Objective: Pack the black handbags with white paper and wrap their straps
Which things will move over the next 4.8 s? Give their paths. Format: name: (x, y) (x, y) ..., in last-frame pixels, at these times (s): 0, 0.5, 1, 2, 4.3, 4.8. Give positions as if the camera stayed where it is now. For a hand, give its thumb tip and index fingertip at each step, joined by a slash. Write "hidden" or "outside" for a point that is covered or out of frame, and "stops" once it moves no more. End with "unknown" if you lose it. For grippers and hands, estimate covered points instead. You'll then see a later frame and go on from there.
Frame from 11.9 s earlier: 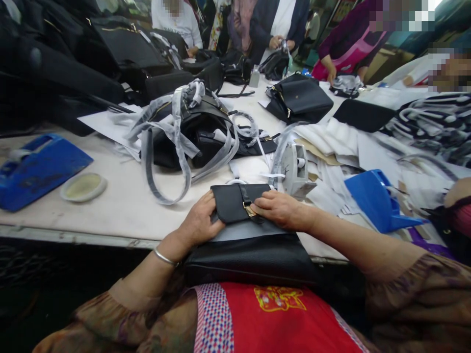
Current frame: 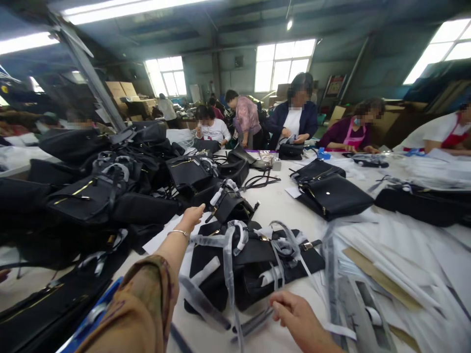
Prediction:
black handbag with gold clasp: (233, 207) (236, 200) (251, 197) (150, 211) (285, 210) (285, 210)
black handbag with zipper and wrapped straps: (239, 267) (239, 267) (239, 267) (239, 267) (284, 276) outside
left hand: (205, 204)/(205, 208) (225, 189)/(229, 196) (220, 200)/(218, 203) unknown
right hand: (276, 303)/(270, 307) (244, 205)/(256, 192) (263, 189)/(265, 189) (182, 202)/(173, 197) (340, 304)/(321, 284) outside

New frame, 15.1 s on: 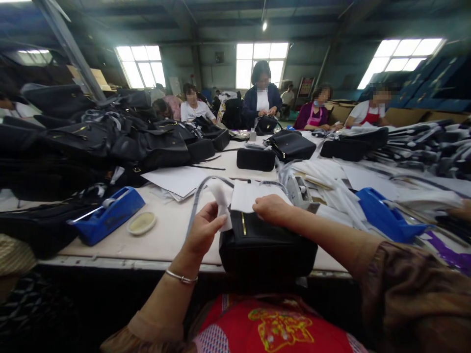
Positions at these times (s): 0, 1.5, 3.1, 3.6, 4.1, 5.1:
white wrapping paper: (247, 199) (265, 210) (260, 221) stops
left hand: (227, 215)/(227, 204) (239, 206)/(233, 212) (218, 229)/(218, 229) (192, 223)/(186, 226) (196, 203)/(196, 197) (261, 204)/(262, 207)
right hand: (259, 213)/(260, 214) (310, 217)/(301, 215) unknown

